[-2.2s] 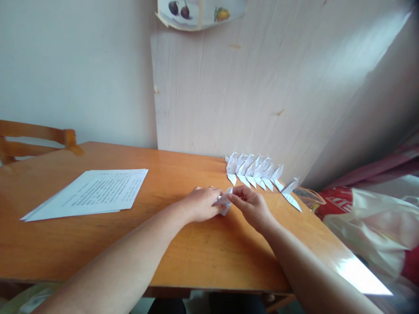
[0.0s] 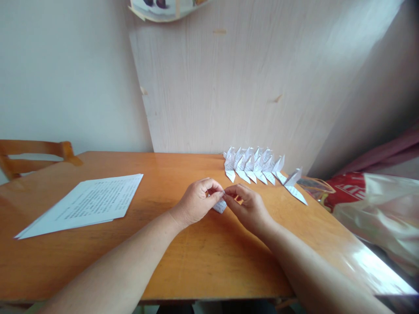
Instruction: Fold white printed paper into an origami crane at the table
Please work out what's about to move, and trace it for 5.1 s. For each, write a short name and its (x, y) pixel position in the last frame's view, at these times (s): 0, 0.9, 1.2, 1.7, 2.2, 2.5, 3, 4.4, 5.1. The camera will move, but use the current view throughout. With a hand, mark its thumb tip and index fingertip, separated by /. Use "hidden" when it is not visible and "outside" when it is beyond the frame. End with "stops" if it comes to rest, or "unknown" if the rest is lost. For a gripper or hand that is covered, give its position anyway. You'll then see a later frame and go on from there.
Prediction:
left hand: (222, 194)/(223, 195) (221, 210)/(225, 212) (215, 200)/(218, 198) (213, 206)/(224, 202) (214, 208)/(225, 203) (219, 215)/(226, 205) (221, 226)/(225, 203) (223, 229)/(225, 201) (223, 230)/(225, 202)
right hand: (226, 197)/(224, 197) (236, 197)/(229, 198) (231, 203)/(226, 200) (228, 214)/(219, 210) (229, 216)/(218, 212) (234, 214)/(223, 214) (228, 209)/(226, 212) (226, 219)/(229, 218) (226, 221)/(229, 219)

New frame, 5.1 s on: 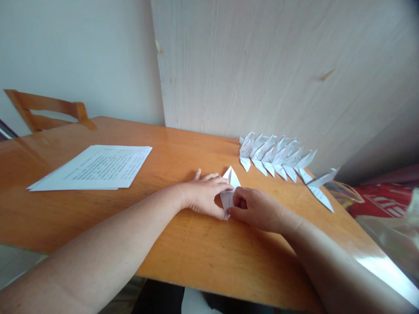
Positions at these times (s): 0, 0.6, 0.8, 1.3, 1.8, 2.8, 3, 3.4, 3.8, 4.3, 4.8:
left hand: (230, 221)/(236, 190) (229, 221)/(236, 190) (227, 217)/(235, 189) (228, 211)/(235, 189) (228, 209)/(235, 189) (233, 211)/(235, 191) (232, 212)/(235, 191) (234, 214)/(237, 186) (233, 213)/(238, 188) (230, 211)/(237, 187) (230, 216)/(237, 187)
right hand: (234, 211)/(238, 209) (233, 212)/(239, 210) (233, 213)/(238, 210) (233, 214)/(239, 210) (232, 213)/(239, 210) (243, 207)/(243, 209) (245, 199)/(239, 200) (245, 200)/(230, 194) (234, 220)/(227, 196) (238, 221)/(227, 204) (244, 219)/(232, 215)

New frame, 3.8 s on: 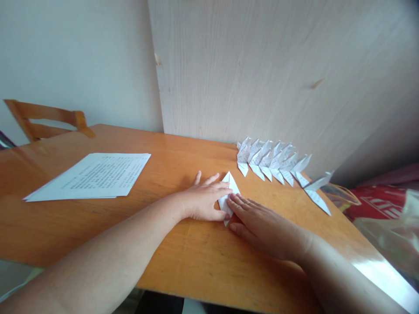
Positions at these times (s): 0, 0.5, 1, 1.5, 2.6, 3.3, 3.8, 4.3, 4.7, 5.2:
right hand: (233, 226)/(226, 202) (237, 228)/(226, 209) (243, 225)/(231, 221) (248, 225)/(232, 226) (248, 229)/(227, 222) (251, 229)/(230, 222) (251, 230)/(227, 221) (253, 232)/(228, 222) (252, 234)/(227, 223) (248, 236)/(226, 225)

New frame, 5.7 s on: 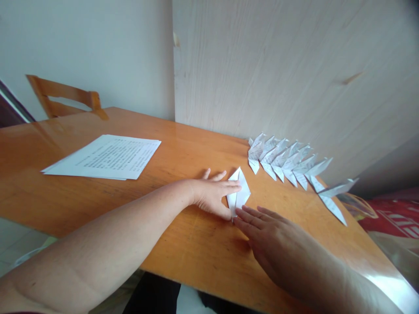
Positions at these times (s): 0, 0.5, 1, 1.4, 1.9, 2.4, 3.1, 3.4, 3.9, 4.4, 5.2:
partly folded white origami paper: (238, 192) (238, 192) (240, 191) (241, 197) (244, 190) (252, 173) (252, 193) (251, 195) (250, 199) (252, 201) (252, 203)
left hand: (238, 221)/(244, 188) (235, 221)/(244, 188) (244, 220)/(248, 190) (223, 208)/(250, 201) (223, 176)/(234, 173) (246, 172)/(241, 169) (253, 177)/(249, 178) (251, 174)/(244, 178) (241, 166)/(239, 170) (241, 164)/(240, 167) (238, 160)/(237, 164)
right hand: (259, 239)/(233, 218) (258, 236)/(237, 231) (263, 198)/(248, 183) (255, 194)/(246, 182) (252, 197)/(254, 188) (255, 181)/(257, 171) (253, 187)/(243, 185) (249, 190)/(242, 190) (247, 194)/(242, 194) (247, 195)/(242, 197) (247, 198)/(243, 200)

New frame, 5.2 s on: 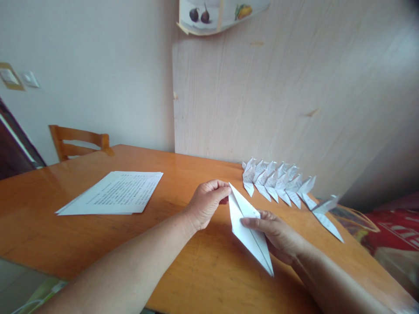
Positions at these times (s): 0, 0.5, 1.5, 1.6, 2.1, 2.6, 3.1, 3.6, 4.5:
partly folded white origami paper: (249, 227) (249, 228) (247, 228) (247, 228) (247, 230) (252, 235) (246, 227) (237, 229) (241, 233)
left hand: (232, 188)/(232, 192) (229, 188)/(229, 191) (233, 189)/(231, 193) (233, 188)/(232, 193) (231, 186)/(224, 196) (237, 194)/(233, 195) (230, 206)/(227, 205) (222, 206)/(224, 205) (235, 230)/(241, 232)
right hand: (244, 222)/(241, 225) (244, 225)/(241, 226) (243, 224)/(240, 224) (243, 225)/(239, 224) (243, 227)/(238, 226) (244, 230)/(241, 230) (251, 218)/(251, 206) (242, 231)/(236, 231) (246, 223)/(242, 227)

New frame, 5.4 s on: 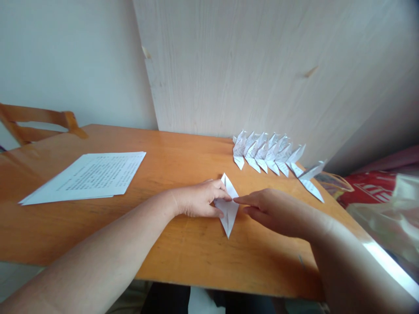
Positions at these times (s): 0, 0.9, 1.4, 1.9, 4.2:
left hand: (222, 218)/(236, 205) (229, 221)/(234, 208) (233, 225)/(234, 204) (231, 231)/(234, 202) (225, 228)/(237, 205)
right hand: (248, 210)/(234, 210) (238, 249)/(243, 257) unknown

